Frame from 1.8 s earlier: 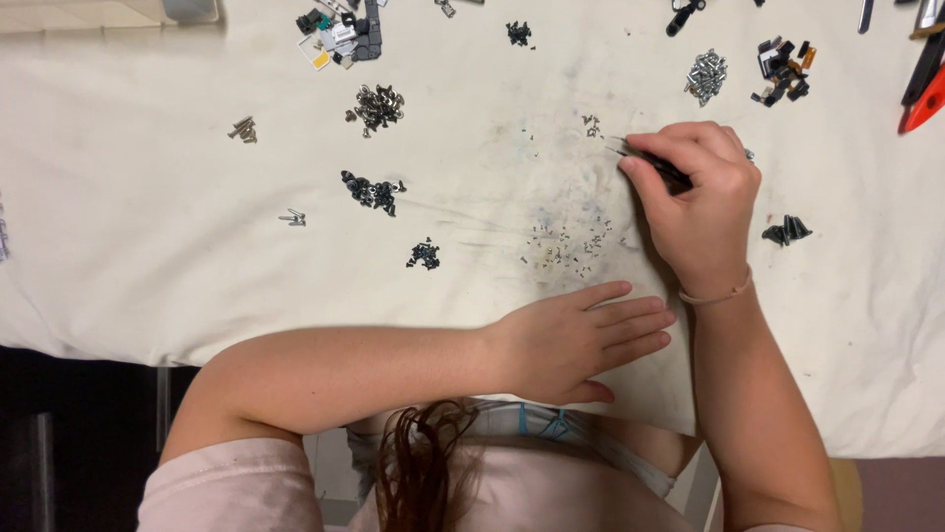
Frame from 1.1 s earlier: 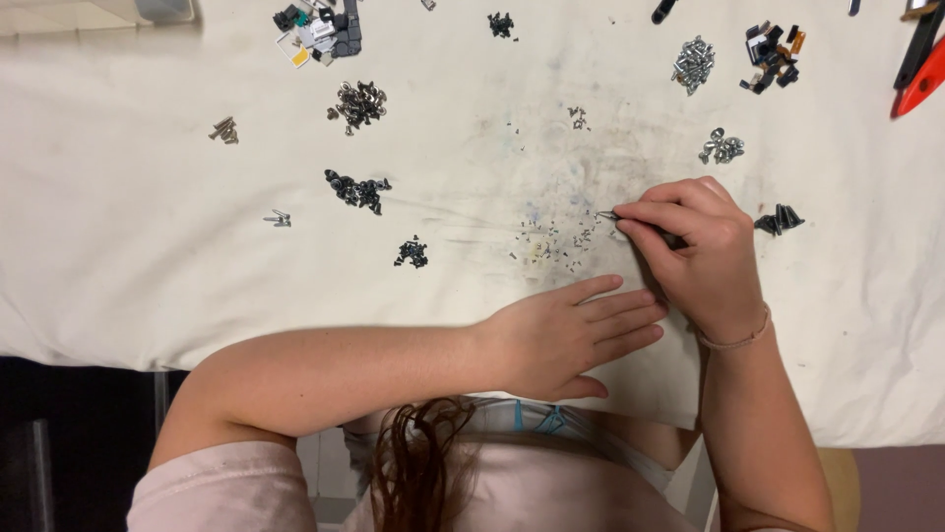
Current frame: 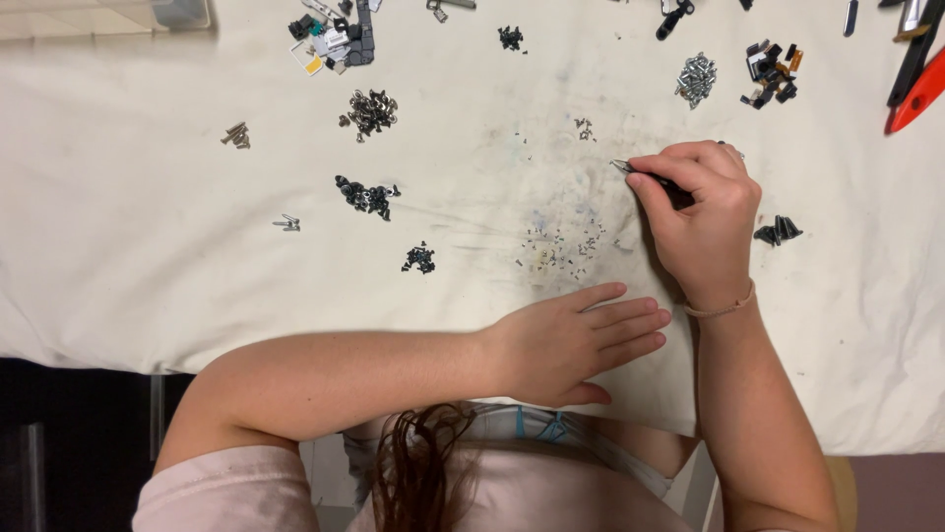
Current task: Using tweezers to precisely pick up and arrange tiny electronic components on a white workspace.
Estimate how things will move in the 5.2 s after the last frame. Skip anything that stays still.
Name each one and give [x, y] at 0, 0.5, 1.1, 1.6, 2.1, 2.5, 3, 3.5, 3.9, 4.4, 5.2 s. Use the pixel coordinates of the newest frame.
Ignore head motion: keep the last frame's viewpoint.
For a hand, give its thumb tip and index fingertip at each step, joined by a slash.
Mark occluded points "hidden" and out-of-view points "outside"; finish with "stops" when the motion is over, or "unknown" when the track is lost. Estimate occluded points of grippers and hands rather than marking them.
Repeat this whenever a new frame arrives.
black curved tweezers: [669, 186] [671, 188] [599, 150] [585, 158] [664, 234] [658, 240] [660, 239] [659, 239] [655, 177] [678, 223] [669, 246]
tiny dark screw: [613, 163] [613, 162] [538, 131] [526, 143] stops
right hand: [632, 170]/[635, 161] [638, 169]/[636, 162] [561, 137]/[561, 132] [552, 145]/[549, 141] [626, 220]/[624, 209] [616, 221]/[615, 216] [619, 219]/[616, 215] [618, 218]/[616, 212] [615, 158]/[616, 150] [628, 208]/[630, 200] [631, 231]/[634, 217]

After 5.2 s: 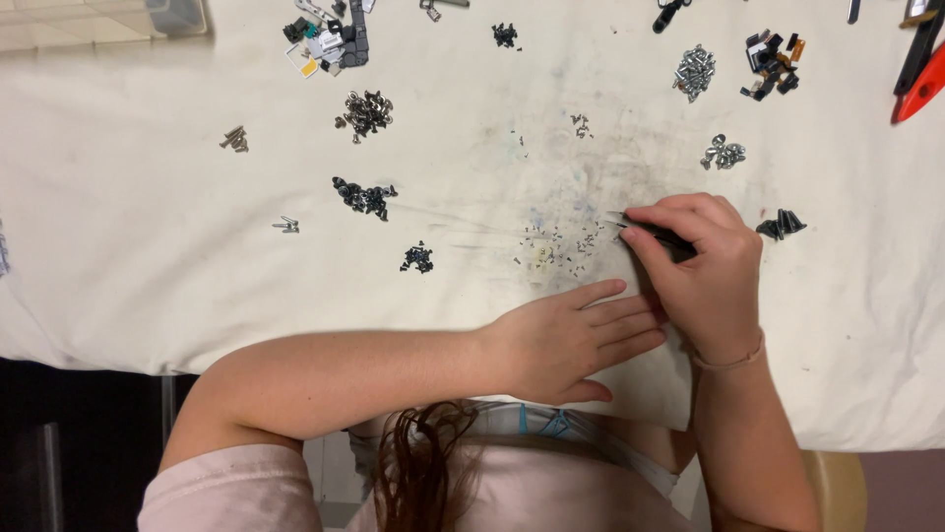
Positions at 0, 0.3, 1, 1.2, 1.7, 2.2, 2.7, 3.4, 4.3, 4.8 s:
black curved tweezers: [669, 239] [655, 247] [664, 246] [659, 254] [658, 251] [670, 221] [582, 29] [676, 4] [677, 8] [678, 16]
right hand: [630, 225]/[633, 211] [619, 231]/[627, 223] [628, 227]/[635, 221] [623, 234]/[625, 227] [624, 230]/[625, 225] [631, 202]/[633, 201] [546, 15]/[541, 15] outside outside [652, 8]/outside

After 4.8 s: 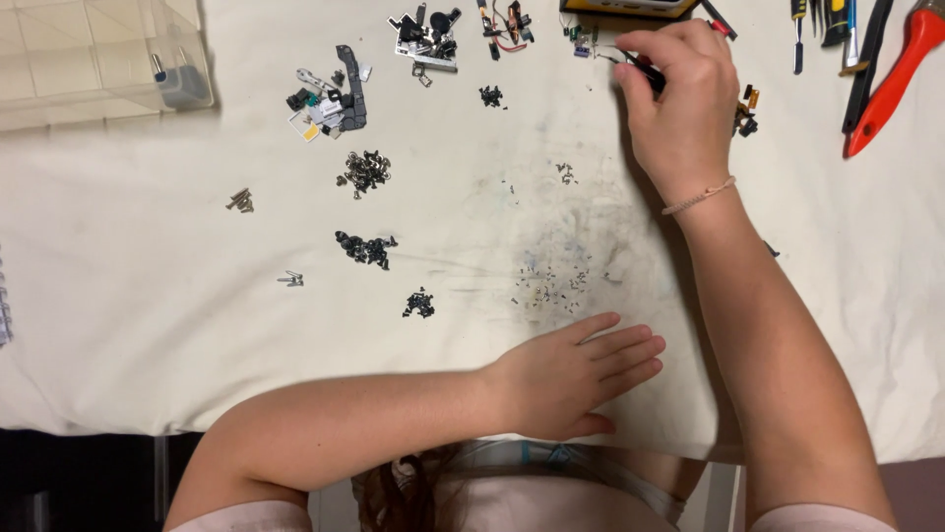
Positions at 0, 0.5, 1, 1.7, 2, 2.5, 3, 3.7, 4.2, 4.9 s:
black curved tweezers: [650, 72] [661, 55] [720, 179] [726, 203] [756, 227] [708, 306] [746, 322] [684, 324] [674, 319] [720, 283]
left hand: [609, 434]/[657, 365] [612, 435]/[659, 364] [612, 433]/[659, 367] [612, 438]/[659, 371] [614, 433]/[661, 366] [620, 424]/[657, 359] [627, 424]/[665, 355] [626, 430]/[653, 378] [626, 421]/[648, 385] [617, 418]/[646, 382]
right hand: [626, 66]/[619, 42] [638, 63]/[607, 32] [744, 178]/[740, 159] [736, 199]/[733, 176] [728, 205]/[742, 194] [654, 272]/[660, 273] [726, 278]/[736, 272] [661, 281]/[672, 278] [651, 272]/[666, 271] [679, 251]/[699, 246]

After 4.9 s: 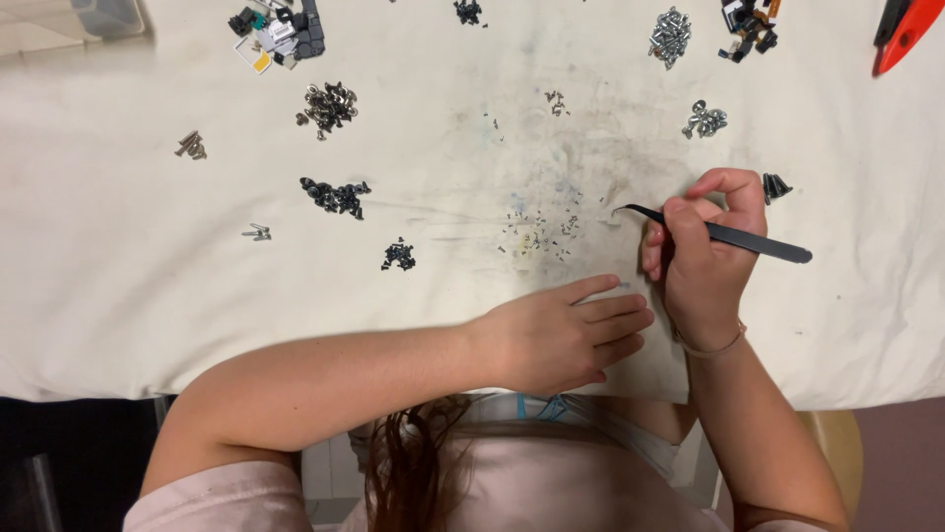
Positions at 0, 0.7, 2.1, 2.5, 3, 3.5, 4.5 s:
black curved tweezers: [719, 232] [565, 44] [688, 213] [698, 205] [655, 129] [670, 212] [654, 128]
right hand: [675, 198]/[697, 192] [517, 17]/[534, 6] [635, 202]/[637, 202] [646, 190]/[645, 193] [600, 116]/[603, 107] [616, 205]/[624, 197] [601, 108]/[604, 106]

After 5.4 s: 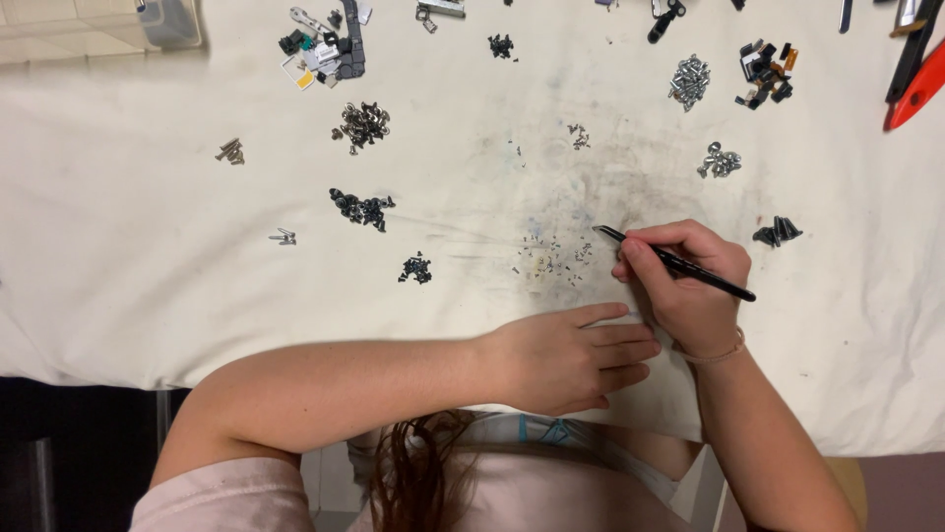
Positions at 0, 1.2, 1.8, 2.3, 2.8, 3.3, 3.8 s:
black curved tweezers: [678, 263] [675, 265] [683, 266] [674, 276] [690, 247] [682, 230] [682, 233]

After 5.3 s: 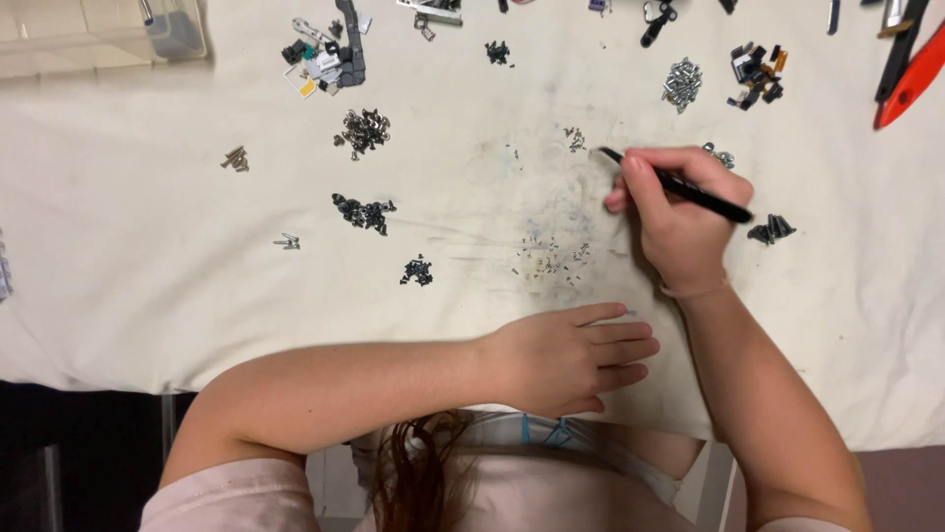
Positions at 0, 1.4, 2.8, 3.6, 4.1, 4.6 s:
black curved tweezers: [678, 186] [679, 284] [672, 276] [678, 282] [662, 292] [656, 297]
left hand: [597, 415]/[641, 371] [603, 412]/[643, 375] [595, 418]/[639, 374] [597, 414]/[638, 371] [537, 403]/[549, 364] [536, 404]/[541, 372]
right hand: [633, 153]/[628, 165] [621, 264]/[632, 256] [615, 260]/[626, 254] [620, 269]/[629, 261] [604, 280]/[613, 271] [600, 282]/[609, 276]

